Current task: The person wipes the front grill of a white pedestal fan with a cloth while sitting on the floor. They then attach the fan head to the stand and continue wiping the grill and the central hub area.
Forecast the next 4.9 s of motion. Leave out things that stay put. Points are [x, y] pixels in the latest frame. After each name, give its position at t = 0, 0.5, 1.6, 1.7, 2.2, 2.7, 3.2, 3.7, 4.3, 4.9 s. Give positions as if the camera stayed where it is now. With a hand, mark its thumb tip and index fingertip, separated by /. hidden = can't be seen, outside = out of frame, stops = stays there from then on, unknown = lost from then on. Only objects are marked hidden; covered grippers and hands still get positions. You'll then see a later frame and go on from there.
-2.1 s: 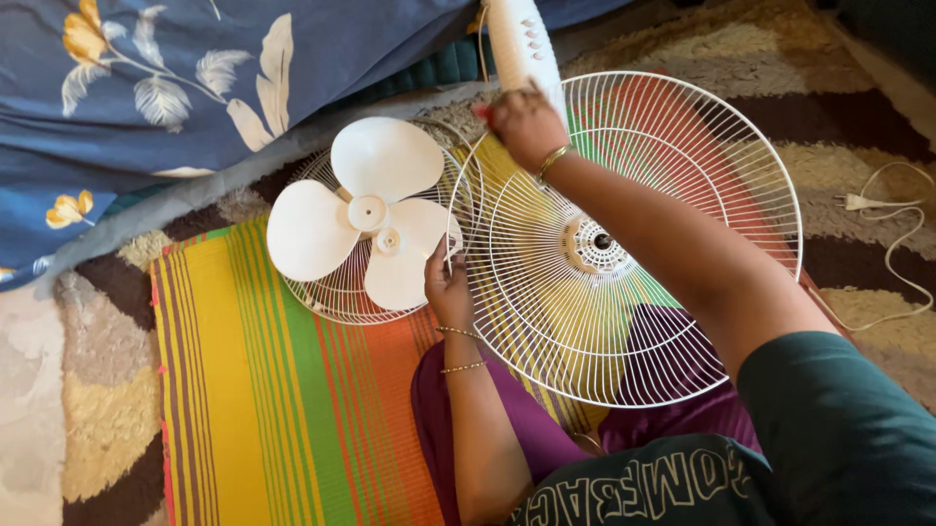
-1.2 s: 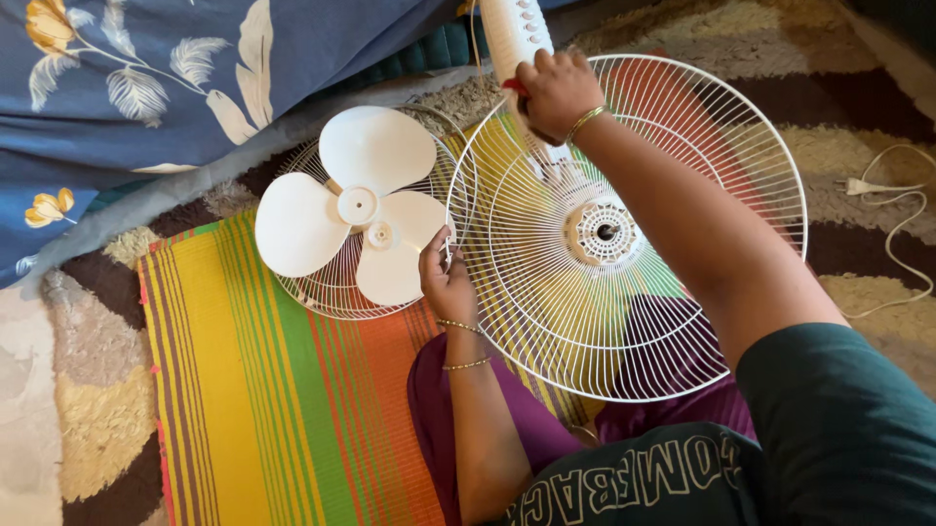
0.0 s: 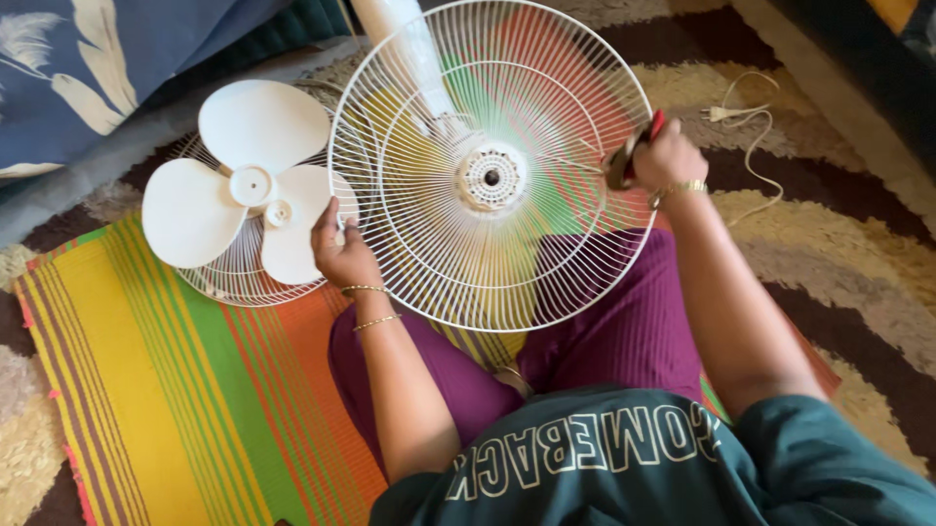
red and brown patterned cloth: [632, 153] [630, 177] [679, 254] [687, 246] [737, 230] [699, 293] [585, 235] [511, 248] [544, 189] [506, 244]
left hand: [349, 222]/[333, 202] [541, 215]/[495, 173] [632, 243]/[616, 207] [642, 239]/[623, 200] [642, 280]/[662, 271] [682, 284]/[685, 261] [571, 251]/[540, 218] [490, 250]/[481, 232] [465, 232]/[445, 203] [483, 243]/[432, 195]
right hand: [637, 139]/[664, 138] [645, 173]/[662, 130] [698, 257]/[685, 216] [697, 246]/[690, 211] [749, 229]/[744, 196] [718, 321]/[690, 236] [603, 258]/[593, 222] [527, 239]/[520, 170] [542, 191]/[541, 169] [526, 250]/[513, 238]

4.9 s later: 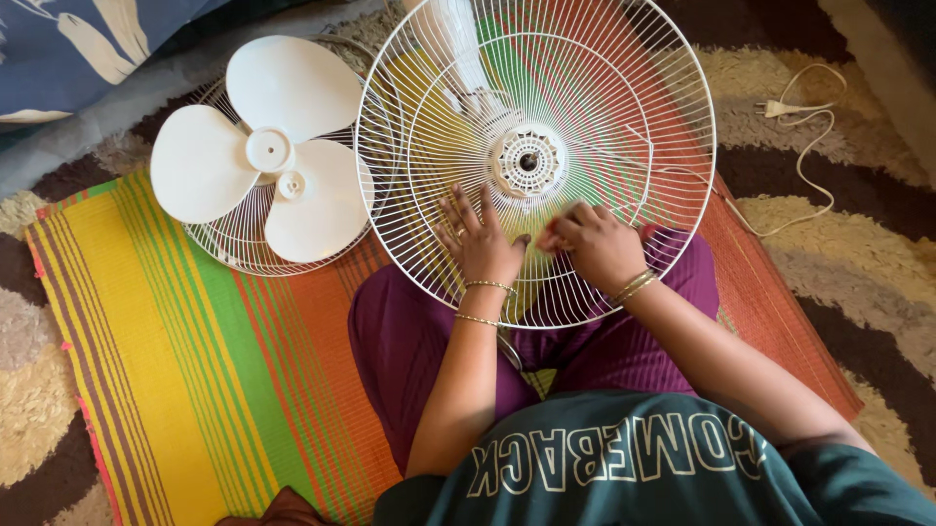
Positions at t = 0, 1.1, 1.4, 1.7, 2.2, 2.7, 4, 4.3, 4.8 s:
red and brown patterned cloth: [553, 238] [540, 257] [514, 212] [480, 270] [479, 224] [493, 200] [439, 251] [468, 190] [408, 243]
left hand: [529, 236]/[480, 181] [385, 204]/[344, 199] [403, 208]/[390, 197] [404, 207]/[397, 191] [401, 208]/[409, 192] [397, 207]/[410, 193] [397, 213]/[385, 191] [391, 214]/[375, 188] [342, 229]/[362, 182]
right hand: [574, 247]/[561, 233] [534, 259]/[533, 249] [533, 220]/[536, 210] [494, 276]/[484, 258] [497, 235]/[483, 211] [514, 206]/[497, 186] [444, 257]/[425, 240] [478, 197]/[471, 173] [413, 255]/[396, 226]

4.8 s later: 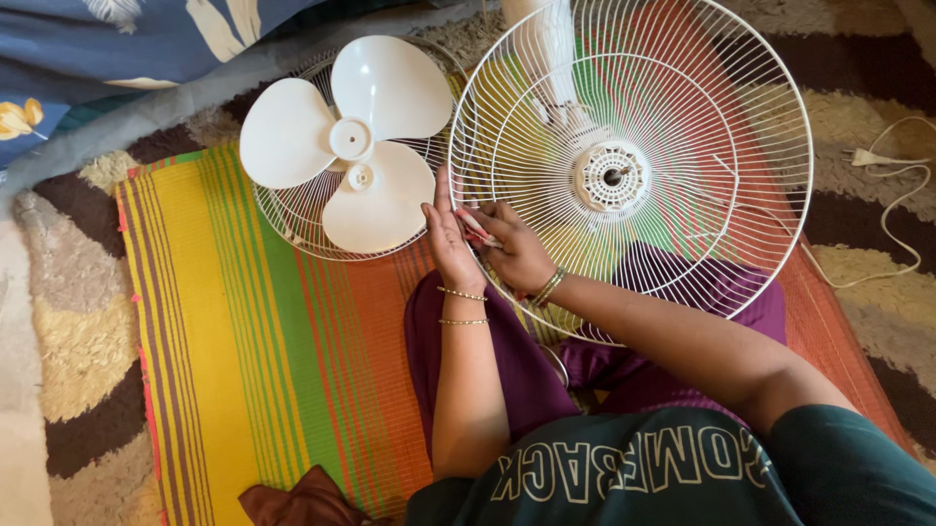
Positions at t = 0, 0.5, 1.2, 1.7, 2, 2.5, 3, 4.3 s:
red and brown patterned cloth: [477, 232] [505, 159] [479, 239] [594, 318] [590, 242] [523, 240] [551, 188] [610, 263]
left hand: [421, 209]/[443, 169] [419, 206]/[450, 170] [422, 206]/[449, 168] [419, 203]/[445, 177] [445, 199]/[463, 185] [446, 199]/[463, 189] [513, 205]/[456, 181] [506, 201]/[469, 178]
right hand: [479, 244]/[467, 215] [498, 153]/[497, 132] [498, 252]/[467, 219] [599, 320]/[568, 309] [588, 243]/[573, 217] [535, 262]/[527, 223] [565, 200]/[554, 158] [609, 265]/[594, 249]

